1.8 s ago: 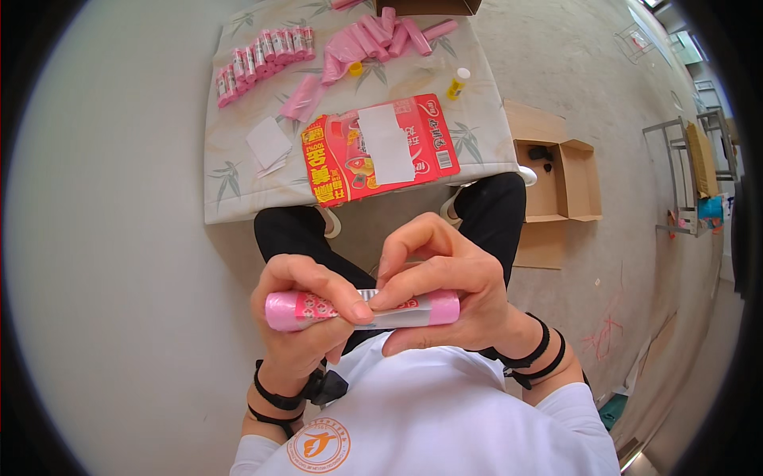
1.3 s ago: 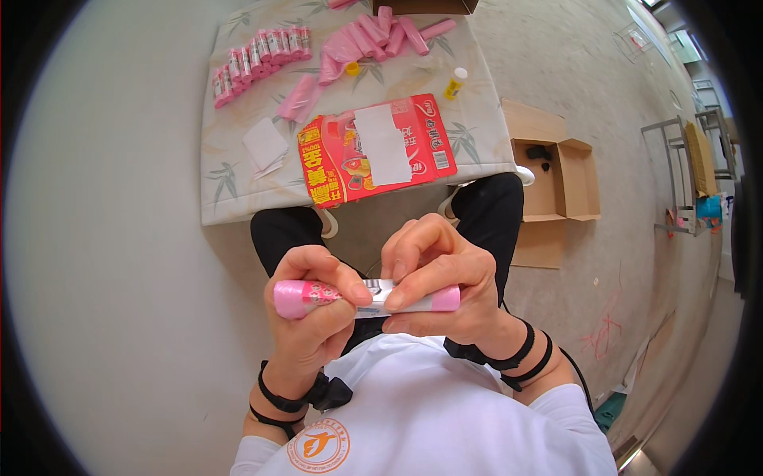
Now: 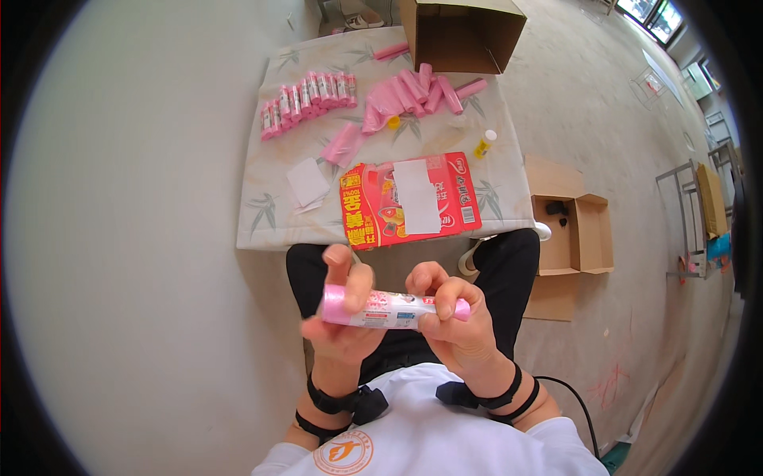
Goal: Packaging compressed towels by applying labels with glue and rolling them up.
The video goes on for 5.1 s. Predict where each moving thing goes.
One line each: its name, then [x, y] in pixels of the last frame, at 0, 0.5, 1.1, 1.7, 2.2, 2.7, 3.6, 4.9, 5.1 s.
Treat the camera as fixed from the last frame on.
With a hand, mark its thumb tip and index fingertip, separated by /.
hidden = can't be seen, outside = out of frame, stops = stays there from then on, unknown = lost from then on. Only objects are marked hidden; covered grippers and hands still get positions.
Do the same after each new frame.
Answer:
pink roll with printed label: [395, 309] [403, 277] [388, 258] [402, 266] [377, 244] [289, 124] hidden hidden hidden
unlabeled pink plastic roll: [342, 143] [342, 143] [342, 143] [342, 143] [342, 143] [342, 143] [337, 142] [419, 250] [416, 255]
left hand: [299, 327]/[333, 257] [382, 260]/[400, 214] [373, 214]/[398, 215] [401, 255]/[404, 225] [351, 215]/[384, 224] [292, 120]/[286, 121] [327, 150]/[322, 144] [401, 259]/[416, 241] [389, 257]/[412, 241]
right hand: [418, 328]/[447, 320] [398, 312]/[420, 318] [395, 289]/[394, 278] [423, 314]/[399, 308] [382, 278]/[382, 251] [402, 235]/[405, 219] [420, 212]/[420, 208] [487, 202]/[494, 207] [497, 190]/[501, 194]

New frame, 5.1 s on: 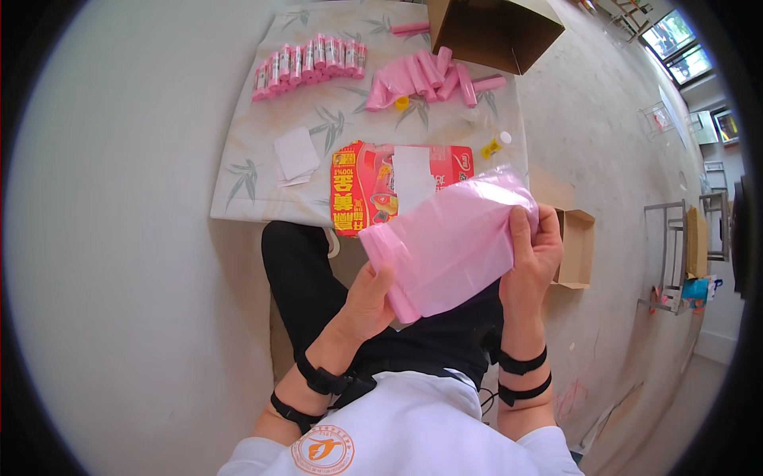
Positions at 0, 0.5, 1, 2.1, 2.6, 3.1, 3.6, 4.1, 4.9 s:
unlabeled pink plastic roll: [417, 262] [405, 256] [400, 319] [384, 279] [386, 300] [372, 299] [384, 304] [416, 297] [415, 292]
left hand: [388, 261]/[413, 245] [378, 248]/[392, 229] [409, 326]/[417, 316] [388, 291]/[387, 274] [385, 300]/[388, 291] [360, 307]/[367, 291] [382, 310]/[379, 298] [409, 314]/[404, 301] [395, 295]/[394, 290]
right hand: [520, 207]/[521, 211] [524, 210]/[527, 204] [431, 300]/[411, 271] [403, 297]/[401, 289] [416, 294]/[408, 295] [405, 303]/[410, 278] [416, 301]/[415, 284] [439, 292]/[457, 283] [437, 295]/[453, 261]

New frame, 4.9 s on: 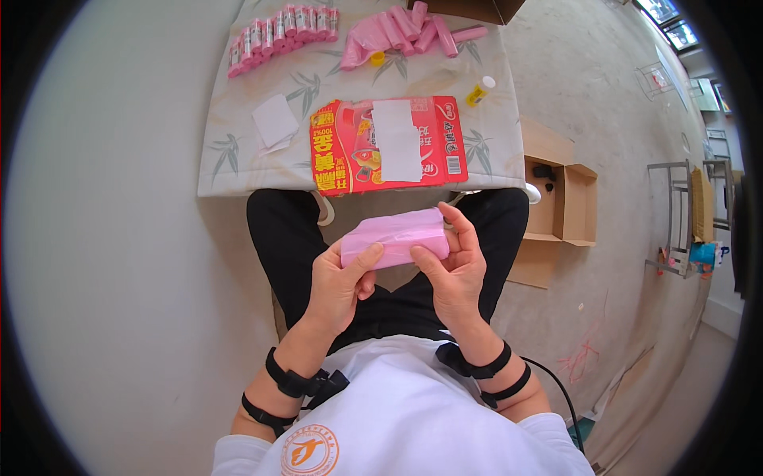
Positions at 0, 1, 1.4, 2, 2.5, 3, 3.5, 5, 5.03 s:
left hand: [374, 248]/[374, 244] [384, 250]/[379, 241] [384, 247]/[384, 243] [394, 257]/[378, 250] [356, 237]/[326, 216] [366, 233]/[366, 226] [378, 248]/[373, 235] [360, 244]/[321, 190] [359, 244]/[320, 190]
right hand: [419, 244]/[436, 208] [423, 234]/[442, 203] [428, 246]/[424, 244] [423, 223]/[420, 215] [445, 225]/[423, 222] [413, 235]/[415, 227] [426, 233]/[439, 200] [455, 243]/[470, 216] [465, 239]/[478, 212]

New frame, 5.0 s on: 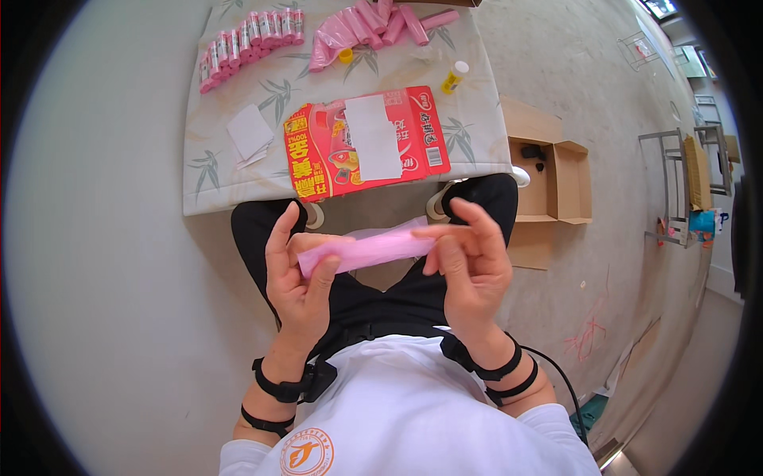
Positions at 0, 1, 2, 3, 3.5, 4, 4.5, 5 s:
unlabeled pink plastic roll: [366, 250] [366, 243] [344, 221] [360, 205] [366, 184] [361, 188] [362, 176] [349, 192]
left hand: [333, 255]/[289, 204] [325, 245]/[289, 209] [351, 234]/[352, 212] [354, 199]/[350, 195] [345, 190]/[338, 172] [340, 185]/[336, 184] [354, 181]/[347, 167] [356, 193]/[352, 186]
right hand: [443, 240]/[454, 211] [385, 233]/[368, 217] [398, 250]/[387, 220] [390, 194]/[390, 198] [396, 172]/[397, 178] [391, 183]/[386, 176] [393, 173]/[392, 172] [433, 122]/[462, 110]

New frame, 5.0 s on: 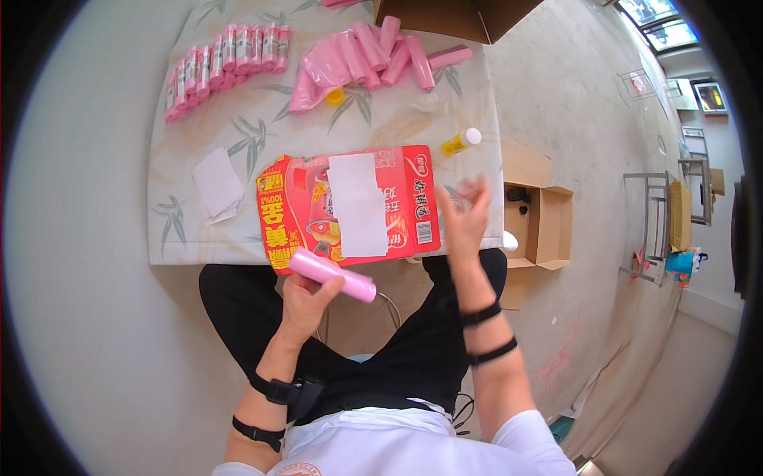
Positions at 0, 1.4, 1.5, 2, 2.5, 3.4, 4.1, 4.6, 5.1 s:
unlabeled pink plastic roll: [334, 275] [388, 281] [388, 281] [388, 278] [377, 275] [381, 273] [375, 279] [379, 268] [375, 263]
yellow glue stick: [460, 142] [349, 216] [350, 214] [350, 185] [397, 211] [391, 196] [347, 208] [396, 199] [391, 241]
left hand: [342, 279]/[336, 266] [370, 289]/[365, 272] [369, 287]/[366, 271] [372, 291]/[365, 271] [365, 285]/[357, 269] [368, 284]/[360, 268] [371, 284]/[363, 265] [369, 283]/[358, 261] [369, 279]/[356, 246]
right hand: [432, 192]/[466, 177] [359, 228]/[361, 206] [359, 225]/[361, 203] [361, 201]/[368, 181] [398, 225]/[413, 204] [392, 213]/[398, 191] [353, 217]/[360, 196] [398, 207]/[411, 188] [393, 250]/[402, 233]

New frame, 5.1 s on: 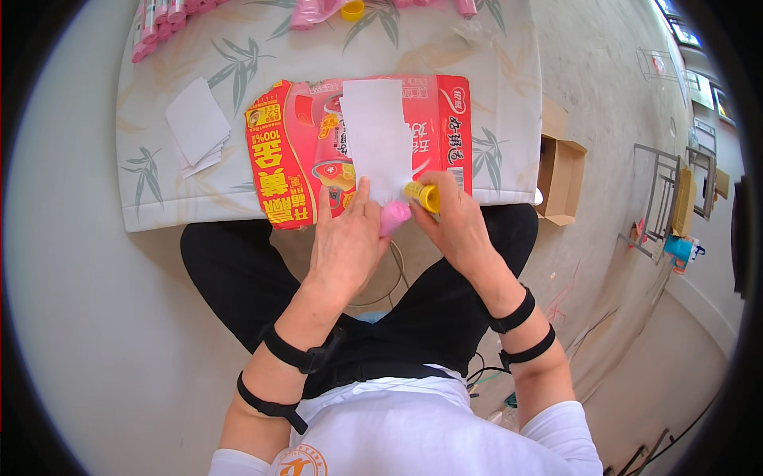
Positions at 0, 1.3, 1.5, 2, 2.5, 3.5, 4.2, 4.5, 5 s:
unlabeled pink plastic roll: [392, 217] [353, 232] [351, 229] [367, 230] [375, 243] [371, 192] [380, 189] [374, 189] [369, 184]
yellow glue stick: [422, 195] [509, 103] stops
left hand: [385, 235]/[369, 195] [362, 237]/[360, 223] [353, 228]/[356, 216] [360, 224]/[372, 217] [360, 246]/[356, 227] [351, 199]/[351, 181] [351, 192]/[357, 182] [350, 193]/[357, 183] [350, 191]/[355, 176]
right hand: [416, 203]/[429, 183] [488, 105]/[510, 92] [481, 104]/[506, 89] [412, 242]/[411, 202] [403, 245]/[398, 235] [399, 199]/[402, 185] [392, 223]/[405, 190] [393, 213]/[403, 185] [392, 190]/[398, 186]

